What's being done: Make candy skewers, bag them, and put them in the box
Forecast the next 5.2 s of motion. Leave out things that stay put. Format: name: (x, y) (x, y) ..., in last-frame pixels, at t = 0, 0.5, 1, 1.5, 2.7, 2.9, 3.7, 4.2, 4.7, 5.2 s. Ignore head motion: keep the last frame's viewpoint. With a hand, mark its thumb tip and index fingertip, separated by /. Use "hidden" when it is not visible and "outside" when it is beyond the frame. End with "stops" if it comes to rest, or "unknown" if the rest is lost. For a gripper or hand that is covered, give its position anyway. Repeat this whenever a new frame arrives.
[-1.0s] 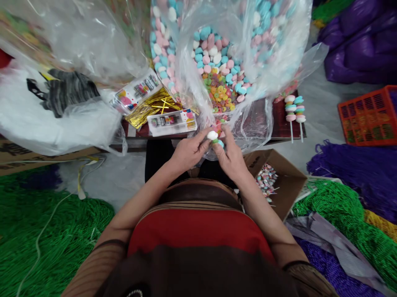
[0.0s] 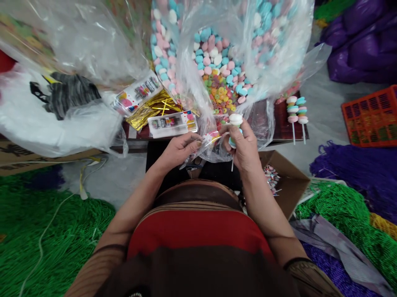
pastel marshmallow and gummy skewer: (234, 134) (235, 142) (235, 149) (234, 143) (233, 142) (232, 143) (224, 149) (215, 153) (237, 143) (237, 145)
left hand: (203, 143)/(202, 143) (193, 142)/(195, 144) (197, 144)/(202, 144) (198, 140)/(202, 139) (198, 139)/(200, 137) (198, 139)/(200, 136) (203, 142)/(204, 138) (202, 143)/(204, 141) (193, 137)/(197, 137) (197, 140)/(201, 141)
right hand: (228, 126)/(224, 113) (227, 142)/(219, 133) (227, 153)/(219, 142) (225, 146)/(221, 133) (225, 141)/(221, 136) (226, 142)/(220, 136) (219, 144)/(213, 139) (210, 153)/(202, 145) (229, 147)/(223, 137) (230, 150)/(224, 141)

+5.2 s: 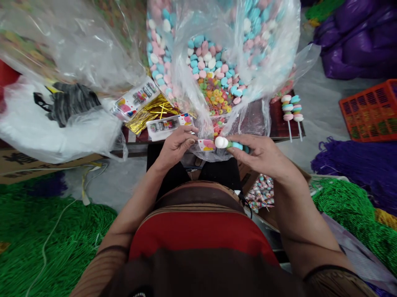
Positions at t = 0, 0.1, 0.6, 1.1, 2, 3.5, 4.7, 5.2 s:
pastel marshmallow and gummy skewer: (233, 145) (233, 148) (233, 152) (237, 150) (229, 149) (232, 162) (244, 159) (235, 163)
clear printed candy wrapper: (202, 144) (202, 144) (204, 152) (205, 148) (205, 145) (204, 144) (212, 155) (210, 159)
left hand: (195, 141)/(199, 142) (194, 141)/(199, 142) (199, 145)/(204, 148) (197, 141)/(201, 144) (202, 139)/(204, 141) (193, 140)/(192, 148) (199, 150)/(197, 155) (202, 152)/(198, 157)
right hand: (226, 150)/(221, 142) (226, 152)/(220, 144) (226, 158)/(218, 152) (231, 154)/(224, 146) (221, 152)/(215, 144) (229, 162)/(220, 155) (241, 162)/(233, 158) (229, 169)/(222, 146)

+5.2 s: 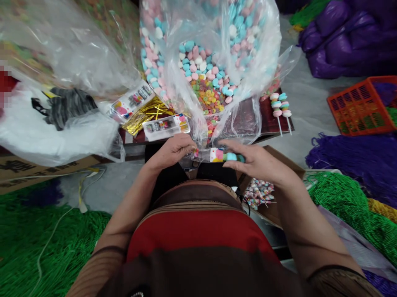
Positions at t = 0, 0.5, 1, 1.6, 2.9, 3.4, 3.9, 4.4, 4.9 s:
pastel marshmallow and gummy skewer: (228, 157) (224, 145) (206, 157) (206, 157) (212, 134) (209, 133) (202, 133) (200, 133) (200, 130)
clear printed candy wrapper: (205, 154) (199, 131) (198, 136) (195, 138) (201, 109) (190, 110) (182, 120) (183, 121) (185, 122)
left hand: (197, 148)/(194, 153) (163, 126)/(189, 117) (205, 136)/(204, 138) (207, 142)/(205, 142) (226, 106)/(217, 115) (225, 111)/(221, 117) (201, 109)/(206, 120) (191, 107)/(208, 119) (196, 113)/(213, 124)
right hand: (223, 163)/(216, 142) (218, 148)/(214, 142) (208, 150)/(201, 145) (212, 175)/(206, 176) (219, 153)/(207, 158) (222, 150)/(216, 148) (215, 151)/(212, 133) (208, 148)/(203, 134) (208, 141)/(201, 133)

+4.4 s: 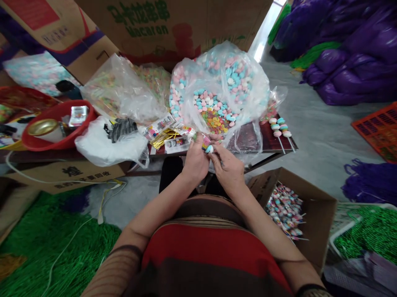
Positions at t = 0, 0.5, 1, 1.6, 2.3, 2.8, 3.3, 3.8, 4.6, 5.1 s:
left hand: (198, 125)/(210, 133) (202, 130)/(214, 137) (204, 130)/(218, 131) (212, 137)/(218, 141) (213, 136)/(219, 136) (206, 129)/(209, 125) (214, 135)/(218, 143) (216, 135)/(219, 143) (214, 135)/(213, 142) (207, 132)/(209, 131)
right hand: (210, 154)/(207, 144) (211, 149)/(207, 145) (214, 148)/(215, 148) (218, 150)/(209, 147) (216, 152)/(210, 146) (215, 152)/(215, 144) (214, 151)/(211, 147) (214, 152)/(213, 152) (213, 150)/(215, 156) (211, 153)/(213, 151)

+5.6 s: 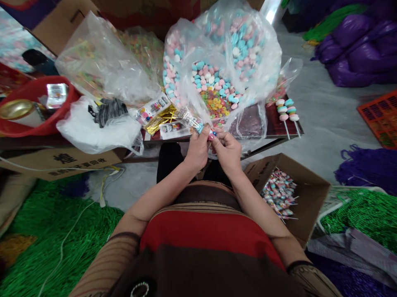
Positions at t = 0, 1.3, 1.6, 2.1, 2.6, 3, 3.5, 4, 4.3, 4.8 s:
pastel marshmallow and gummy skewer: (202, 128) (201, 119) (205, 114) (198, 122) (194, 118) (195, 118) (206, 134) (207, 135) (206, 135) (208, 132)
clear printed candy wrapper: (195, 123) (198, 111) (202, 106) (191, 116) (190, 113) (194, 112) (206, 132) (207, 133) (207, 133) (209, 130)
left hand: (208, 117)/(208, 121) (215, 124)/(215, 127) (213, 128)/(208, 134) (207, 137)/(201, 145) (201, 114)/(205, 117) (212, 127)/(215, 131) (215, 144)/(213, 156) (214, 143)/(211, 155) (212, 145)/(212, 150) (215, 142)/(208, 153)
right hand: (209, 135)/(212, 140) (208, 139)/(207, 145) (212, 137)/(210, 141) (210, 138)/(208, 142) (207, 140)/(205, 143) (203, 144)/(201, 149) (208, 127)/(208, 109) (209, 127)/(205, 119) (207, 127)/(204, 121) (213, 120)/(211, 118)

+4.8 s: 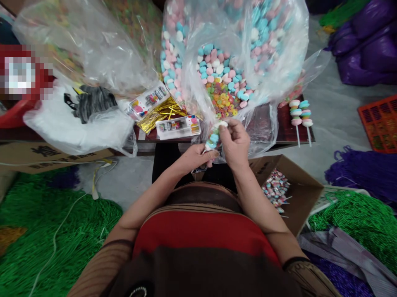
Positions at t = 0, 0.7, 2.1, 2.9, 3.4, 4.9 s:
pastel marshmallow and gummy skewer: (215, 137) (218, 134) (197, 144) (203, 149) (194, 143) (201, 148)
clear printed candy wrapper: (215, 135) (218, 133) (197, 144) (203, 149) (196, 145) (202, 150)
left hand: (223, 151)/(212, 160) (211, 148)/(207, 153) (200, 126)/(200, 117) (203, 126)/(207, 132) (182, 118)/(192, 122) (194, 123)/(201, 129)
right hand: (221, 125)/(219, 120) (224, 125)/(226, 110) (203, 158)/(199, 167) (201, 160)/(200, 166) (203, 164)/(200, 156) (202, 160)/(199, 159)

